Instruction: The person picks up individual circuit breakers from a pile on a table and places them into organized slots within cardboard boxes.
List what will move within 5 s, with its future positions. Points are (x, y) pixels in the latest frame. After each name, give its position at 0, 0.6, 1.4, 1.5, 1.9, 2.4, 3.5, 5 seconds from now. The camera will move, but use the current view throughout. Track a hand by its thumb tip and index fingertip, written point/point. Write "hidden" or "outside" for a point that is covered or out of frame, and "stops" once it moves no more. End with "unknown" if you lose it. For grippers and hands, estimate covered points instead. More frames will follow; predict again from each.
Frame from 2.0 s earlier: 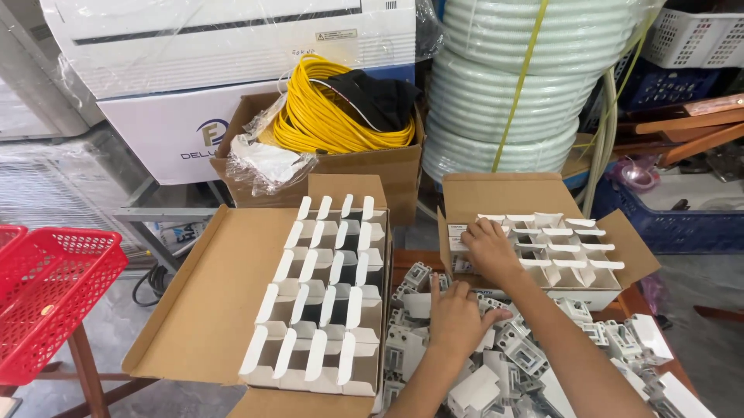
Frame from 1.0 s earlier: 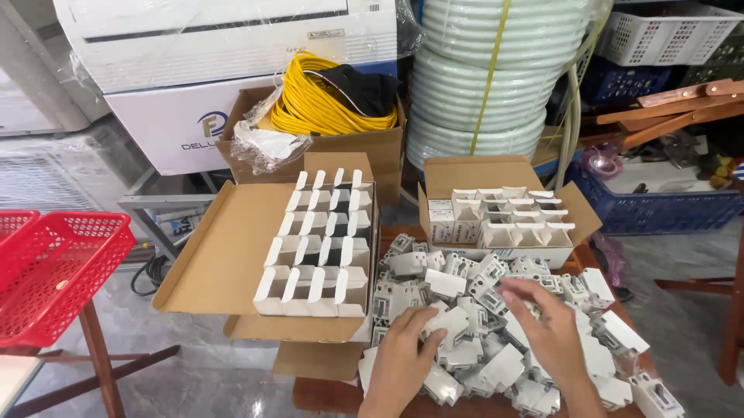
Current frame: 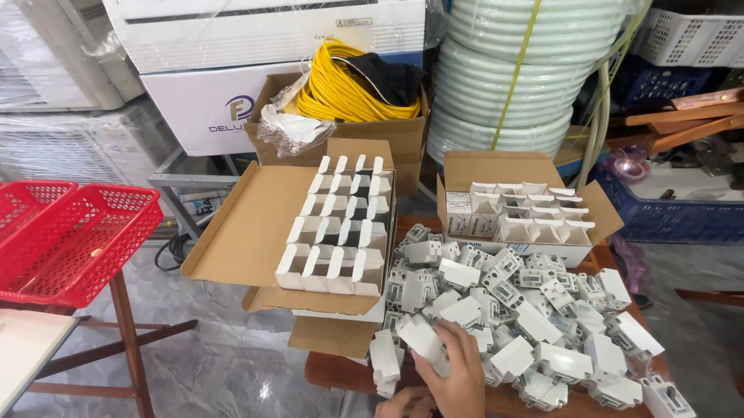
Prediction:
white circuit breaker: (423, 340) (437, 333) (454, 342) (454, 342) (442, 339) (444, 338) (450, 340) (450, 343)
left hand: (428, 397)/(434, 393) (424, 338)/(431, 313) (453, 373)/(440, 329) (459, 377)/(441, 329) (450, 372)/(428, 324) (453, 370)/(427, 323) (450, 367)/(439, 326) (433, 354)/(436, 325)
right hand: (419, 353)/(434, 326) (440, 362)/(459, 328) (475, 345)/(471, 324) (474, 347)/(465, 326) (464, 352)/(457, 326) (466, 347)/(462, 321) (467, 350)/(462, 332) (463, 360)/(464, 330)

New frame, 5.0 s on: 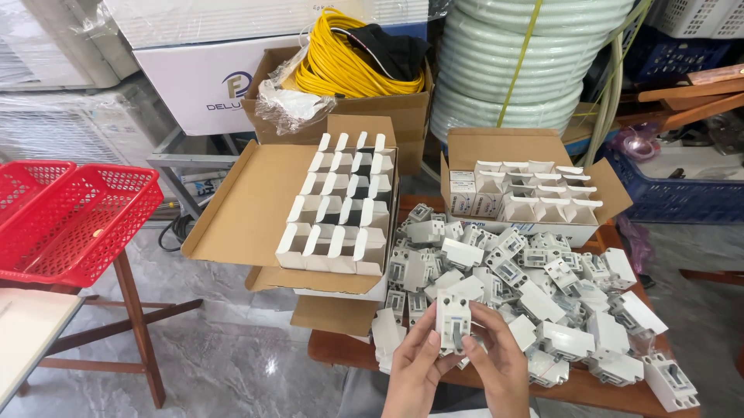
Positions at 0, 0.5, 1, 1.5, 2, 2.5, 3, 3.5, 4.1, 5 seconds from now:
white circuit breaker: (453, 323) (459, 331) (460, 328) (442, 318) (446, 319) (445, 317) (453, 316) (461, 320) (466, 327) (460, 294)
left hand: (436, 334)/(439, 305) (443, 340)/(446, 311) (441, 336)/(448, 309) (426, 325)/(434, 304) (435, 327)/(436, 307) (431, 324)/(435, 300) (433, 317)/(447, 300) (443, 322)/(459, 310) (447, 326)/(469, 322) (445, 296)/(457, 291)
right hand: (466, 339)/(467, 310) (461, 358)/(471, 312) (475, 331)/(473, 302) (465, 329)/(452, 302) (474, 323)/(454, 305) (467, 331)/(457, 306) (458, 338)/(454, 306) (465, 336)/(459, 307) (470, 340)/(464, 314) (470, 336)/(476, 299)

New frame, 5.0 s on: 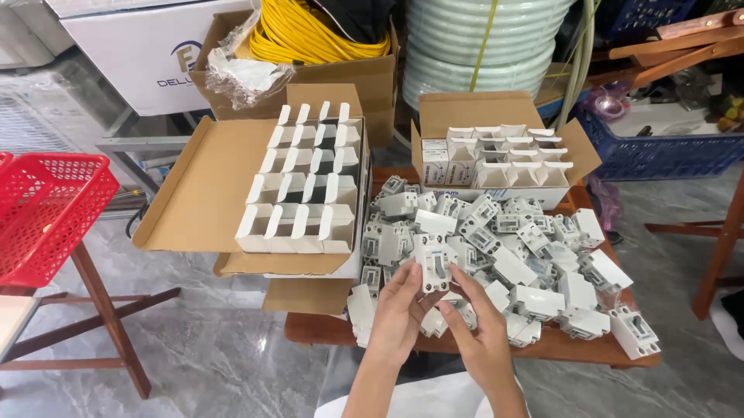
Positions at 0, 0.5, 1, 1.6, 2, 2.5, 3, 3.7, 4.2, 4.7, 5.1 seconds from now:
white circuit breaker: (432, 264) (435, 243) (439, 242) (441, 234) (441, 230) (441, 230) (453, 226) (444, 230) stops
left hand: (417, 267)/(429, 261) (421, 251)/(427, 234) (425, 256)/(424, 233) (425, 249)/(422, 225) (424, 246)/(423, 222) (426, 247)/(421, 221) (436, 253)/(431, 224) (433, 252)/(431, 226) (435, 246)/(428, 219) stops
right hand: (443, 305)/(448, 268) (443, 273)/(451, 242) (459, 247)/(455, 229) (463, 239)/(458, 220) (457, 243)/(459, 218) (457, 243)/(460, 219) (471, 232)/(464, 212) (459, 239)/(457, 218) (458, 237)/(455, 218) (458, 237)/(455, 222) (460, 234)/(459, 217)

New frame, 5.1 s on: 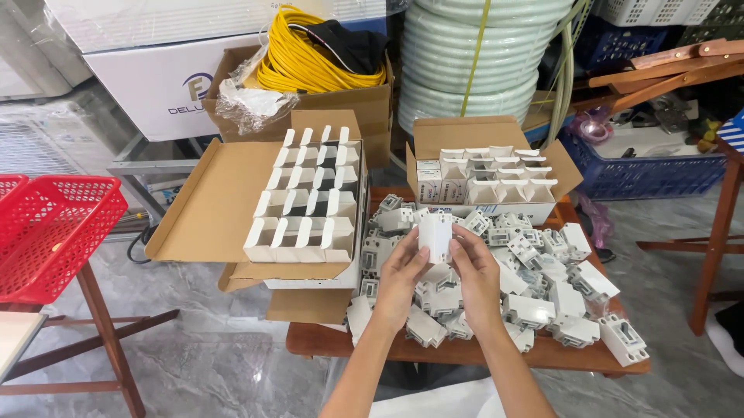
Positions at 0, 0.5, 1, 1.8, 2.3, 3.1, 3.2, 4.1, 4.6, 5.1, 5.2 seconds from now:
white circuit breaker: (435, 238) (434, 236) (437, 236) (436, 235) (448, 249) (443, 250) (439, 245) (436, 247) (433, 243) (440, 252) (441, 252)
left hand: (427, 250)/(421, 227) (425, 248)/(419, 225) (433, 258)/(426, 230) (432, 259)/(426, 237) (444, 268)/(435, 250) (441, 267)/(432, 238) (439, 262)/(426, 236) (418, 241)/(426, 228) (418, 244)/(420, 230) (438, 251)/(427, 227) (440, 248)/(430, 225)
right hand: (452, 243)/(451, 228) (442, 245)/(444, 222) (452, 242)/(452, 225) (448, 249)/(447, 219) (456, 247)/(445, 224) (454, 244)/(446, 227) (453, 245)/(445, 233) (450, 249)/(436, 243) (450, 248)/(427, 254) (444, 252)/(432, 256) (444, 256)/(440, 253)

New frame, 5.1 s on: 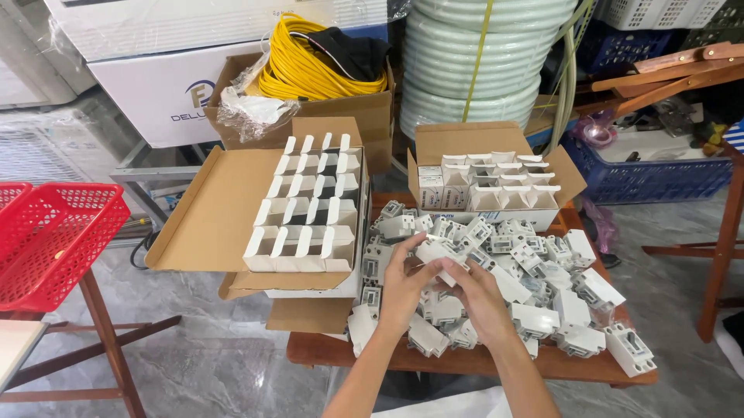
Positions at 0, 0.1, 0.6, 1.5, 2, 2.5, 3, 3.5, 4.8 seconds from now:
white circuit breaker: (442, 259) (442, 259) (486, 260) (507, 274) (517, 258) (464, 239) (466, 243) (464, 250) (432, 255)
small white printed product box: (453, 161) (453, 161) (453, 161) (453, 148) (470, 193) (454, 279) (455, 276) (453, 269) (439, 267)
left hand: (439, 258)/(428, 234) (441, 255)/(432, 232) (456, 172)/(448, 171) (455, 140)/(448, 139) (458, 187)/(461, 166) (436, 253)/(451, 235) (436, 249)/(454, 234) (461, 288)/(456, 230) (445, 272)/(433, 234)
right hand: (445, 260)/(433, 263) (446, 263)/(442, 260) (486, 264)/(488, 253) (509, 275)/(508, 262) (516, 262)/(526, 241) (460, 253)/(473, 232) (468, 257)/(475, 228) (466, 263)/(472, 239) (465, 310)/(470, 307)

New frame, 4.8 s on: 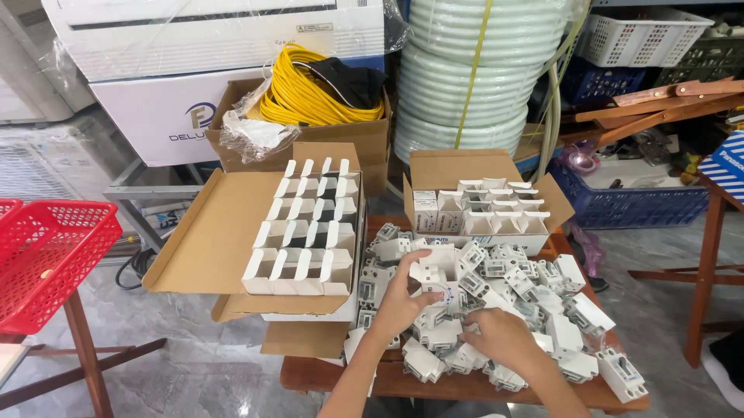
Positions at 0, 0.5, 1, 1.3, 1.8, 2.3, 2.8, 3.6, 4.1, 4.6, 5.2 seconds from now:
small white printed product box: (437, 288) (438, 285) (438, 287) (437, 287) (436, 287) (436, 284) (437, 280) (433, 277) (448, 250) (453, 166) (450, 188)
small clear bag of screws: (468, 330) (500, 282) (474, 258) (460, 259) hidden hidden hidden hidden hidden hidden hidden
left hand: (443, 294)/(431, 256) (442, 291)/(431, 254) (444, 293)/(434, 255) (444, 293)/(435, 256) (443, 292)/(434, 255) (441, 294)/(422, 251) (436, 288)/(436, 262) (432, 290)/(430, 267) (444, 261)/(433, 235) (463, 248)/(446, 237) (459, 255)/(443, 244)
right hand: (462, 332)/(467, 329) (499, 274)/(498, 281) (479, 267)/(472, 244) (462, 266)/(459, 254) (456, 272)/(449, 273) (457, 277)/(444, 259) (448, 279)/(440, 270) (439, 287)/(431, 276) (452, 258)/(442, 232) (457, 173)/(463, 157) (451, 191)/(445, 174)

